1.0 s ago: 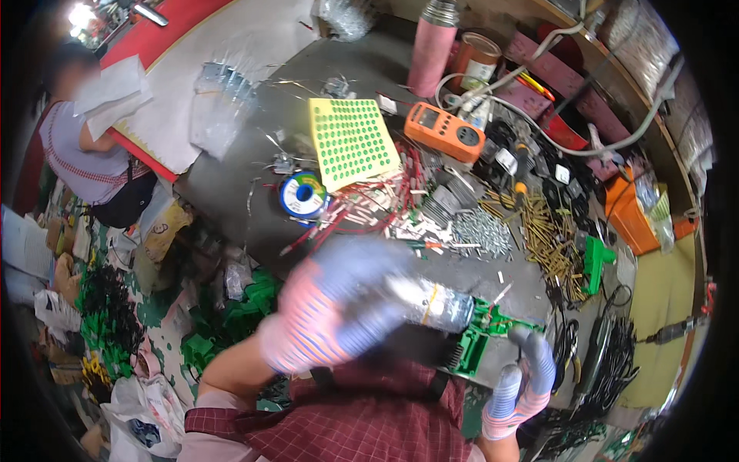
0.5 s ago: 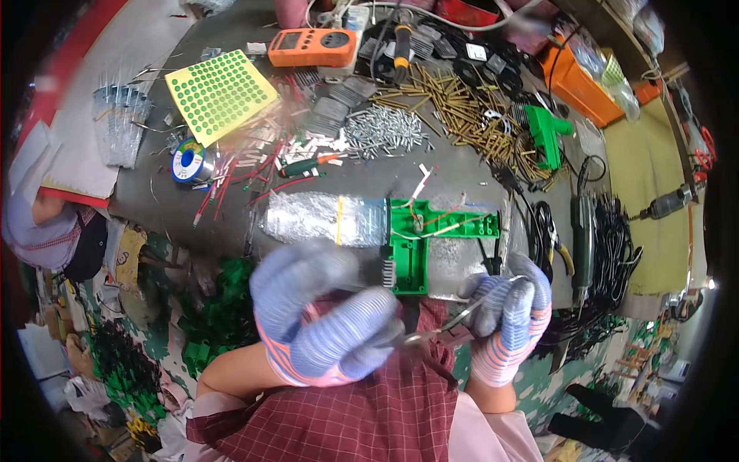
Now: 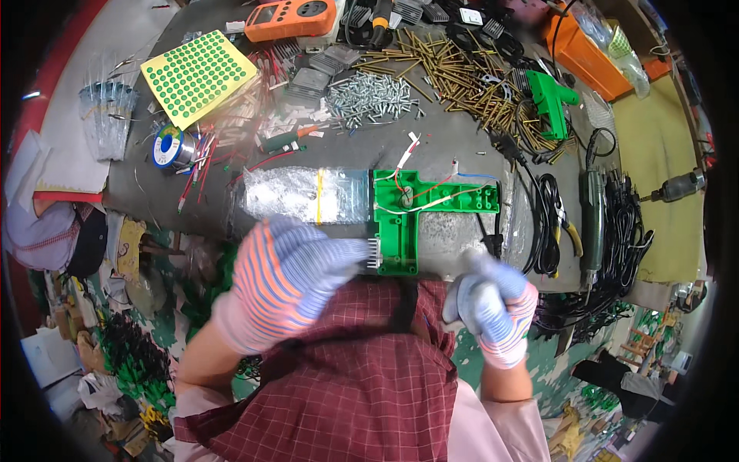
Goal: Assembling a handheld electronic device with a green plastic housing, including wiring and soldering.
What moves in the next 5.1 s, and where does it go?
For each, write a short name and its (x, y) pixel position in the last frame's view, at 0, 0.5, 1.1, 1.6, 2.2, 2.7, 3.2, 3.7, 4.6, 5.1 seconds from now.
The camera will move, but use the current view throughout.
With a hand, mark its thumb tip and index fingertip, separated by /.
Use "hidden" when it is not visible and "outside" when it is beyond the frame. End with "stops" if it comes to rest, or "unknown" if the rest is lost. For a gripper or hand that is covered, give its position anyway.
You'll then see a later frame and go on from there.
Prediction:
green plastic housing with wires and bubble-wrapped metal barrel: (375, 199) (374, 194) (371, 206) (371, 200) (378, 194) (380, 195) (386, 193) stops
small silver and white switch with metal terminals: hidden (487, 328) (457, 278) hidden hidden hidden (430, 310) hidden hidden (427, 249)
left hand: (343, 264)/(356, 247) (341, 232)/(350, 185) (329, 238)/(320, 213) (332, 234)/(331, 205) (364, 226)/(385, 203) (379, 228)/(393, 209) (373, 221)/(389, 203) (374, 220)/(393, 203) (379, 213)/(393, 196) (378, 211)/(389, 196)
right hand: (501, 282)/(493, 244) (500, 292)/(493, 276) (463, 258)/(456, 244) (426, 245)/(419, 216) (423, 250)/(420, 210) (398, 273)/(392, 233) (409, 331)/(413, 255) (418, 307)/(418, 277) (416, 285)/(399, 252) (431, 261)/(432, 228)

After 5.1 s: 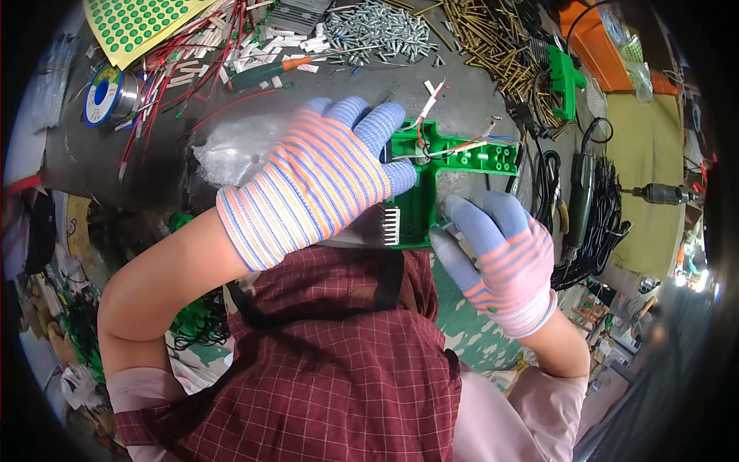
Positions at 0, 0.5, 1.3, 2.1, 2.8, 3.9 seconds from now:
green plastic housing with wires and bubble-wrapped metal barrel: (394, 150) (391, 149) (384, 124) (386, 135) stops
small silver and white switch with metal terminals: (443, 225) (430, 215) (404, 203) (416, 208) (411, 211) (403, 208)
left hand: (380, 172)/(394, 154) (374, 173)/(394, 155) (362, 171)/(395, 141) (380, 228)/(402, 185) (396, 234)/(424, 229) (382, 229)/(416, 229)
right hand: (446, 237)/(454, 202) (440, 247)/(438, 209) (404, 241)/(418, 205) (461, 191)/(476, 162) (435, 191)/(430, 175) (433, 188)/(437, 145)

